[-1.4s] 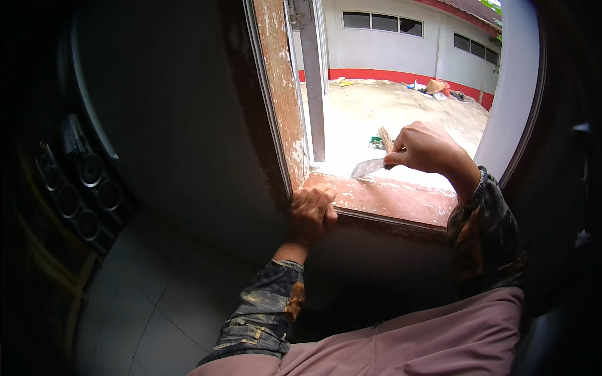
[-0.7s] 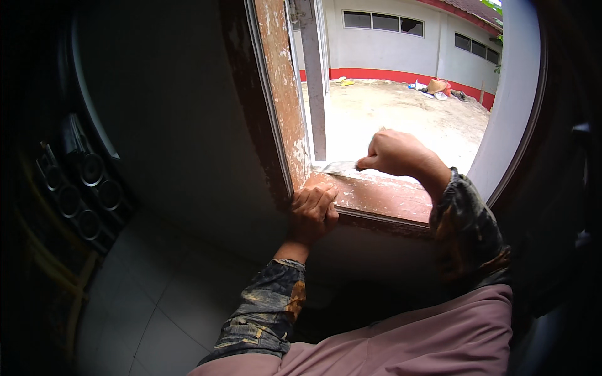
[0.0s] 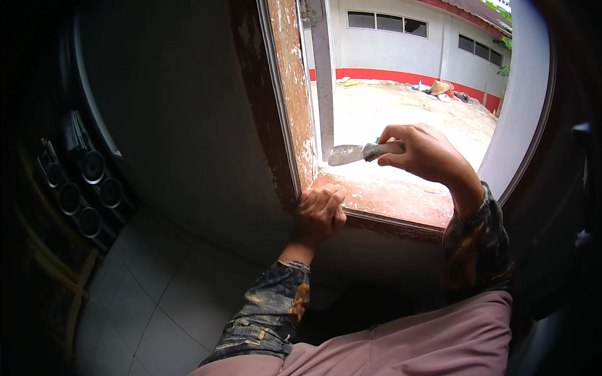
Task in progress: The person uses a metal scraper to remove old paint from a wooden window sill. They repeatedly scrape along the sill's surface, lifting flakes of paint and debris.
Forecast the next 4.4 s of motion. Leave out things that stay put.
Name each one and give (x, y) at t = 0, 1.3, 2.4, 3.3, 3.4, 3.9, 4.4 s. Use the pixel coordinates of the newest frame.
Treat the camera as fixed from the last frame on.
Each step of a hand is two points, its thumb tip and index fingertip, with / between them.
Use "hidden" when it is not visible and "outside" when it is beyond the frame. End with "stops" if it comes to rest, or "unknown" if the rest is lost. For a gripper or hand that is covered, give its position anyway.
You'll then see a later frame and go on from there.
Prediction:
metal paint scraper with dark handle: (368, 151) (357, 169) (347, 171) (377, 174) (369, 171) (392, 176) (394, 175)
right hand: (381, 159)/(384, 149) (377, 169)/(369, 164) (364, 176)/(357, 169) (389, 173)/(385, 174) (385, 172)/(382, 175) (403, 178)/(399, 176) (407, 177)/(399, 175)

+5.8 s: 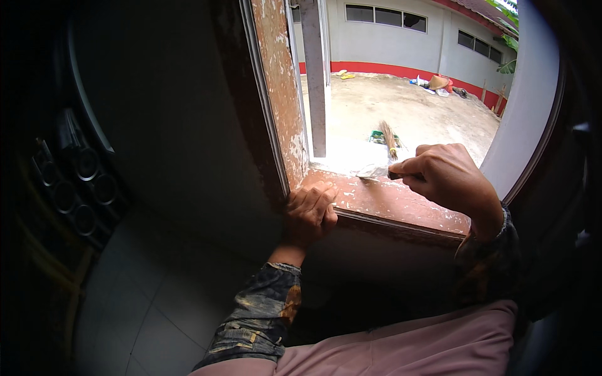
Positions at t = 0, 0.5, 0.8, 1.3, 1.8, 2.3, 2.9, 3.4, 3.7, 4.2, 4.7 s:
right hand: (406, 175)/(399, 169) (407, 180)/(401, 170) (406, 179)/(399, 171) (407, 181)/(401, 173) (405, 179)/(399, 172) (403, 185)/(393, 173) (407, 184)/(398, 174) (399, 181)/(390, 171) (401, 182)/(392, 173) (400, 182)/(389, 173) (425, 181)/(409, 165)

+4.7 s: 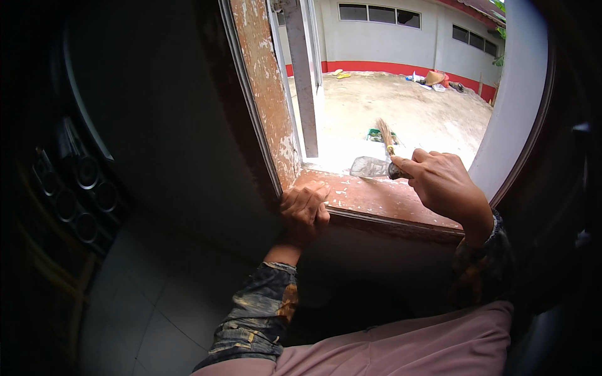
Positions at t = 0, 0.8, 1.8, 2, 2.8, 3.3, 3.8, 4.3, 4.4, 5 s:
metal paint scraper with dark handle: (391, 170) (387, 168) (397, 155) (399, 157) (394, 160) (397, 159) (395, 159) (384, 163) (391, 159) (393, 159)
left hand: (318, 202)/(327, 190) (325, 178)/(328, 173) stops
right hand: (417, 176)/(401, 161) (379, 166)/(391, 171) (372, 164)/(388, 159) (372, 168)/(389, 162) (368, 165)/(388, 169) (366, 164)/(386, 167) (361, 166)/(381, 163) (358, 165)/(376, 160) (360, 164)/(377, 159) (363, 164)/(378, 159)

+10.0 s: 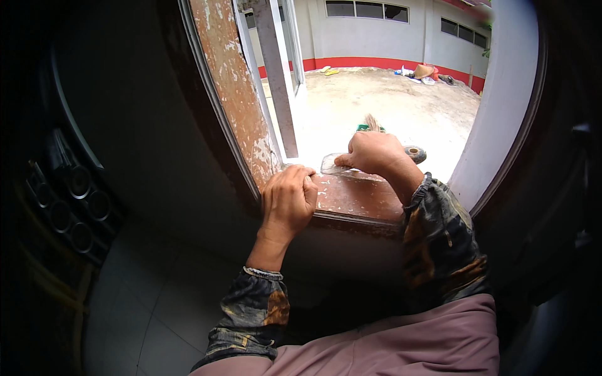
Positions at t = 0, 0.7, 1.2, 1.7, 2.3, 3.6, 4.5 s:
left hand: (307, 178)/(310, 173) (305, 178)/(310, 173) (298, 196)/(306, 187) (300, 196)/(307, 188) (300, 195)/(307, 188) (302, 174)/(301, 164) (304, 154)/(298, 157)

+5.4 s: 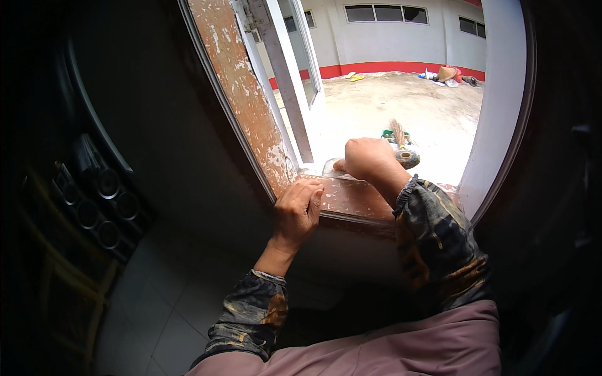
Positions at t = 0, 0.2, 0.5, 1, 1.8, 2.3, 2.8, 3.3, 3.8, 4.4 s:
metal paint scraper with dark handle: (370, 164) (376, 160) (365, 163) (377, 155) (403, 189) (401, 188) (384, 184) (409, 174) (415, 165) (424, 177)
left hand: (320, 185)/(322, 185) (318, 193)/(323, 192) (319, 196)/(325, 194) (319, 198)/(326, 193) (317, 213)/(324, 205) (319, 214)/(325, 205) (322, 217)/(329, 204) (331, 195)/(331, 187) (328, 173)/(328, 167) (329, 189)/(333, 187)
right hand: (339, 170)/(355, 161) (345, 169)/(360, 158) (334, 168)/(355, 160) (346, 157)/(364, 157) (406, 196)/(403, 182) (399, 194)/(394, 178) (382, 192)/(363, 175) (390, 170)/(397, 168) (392, 160)/(402, 163) (408, 176)/(412, 171)

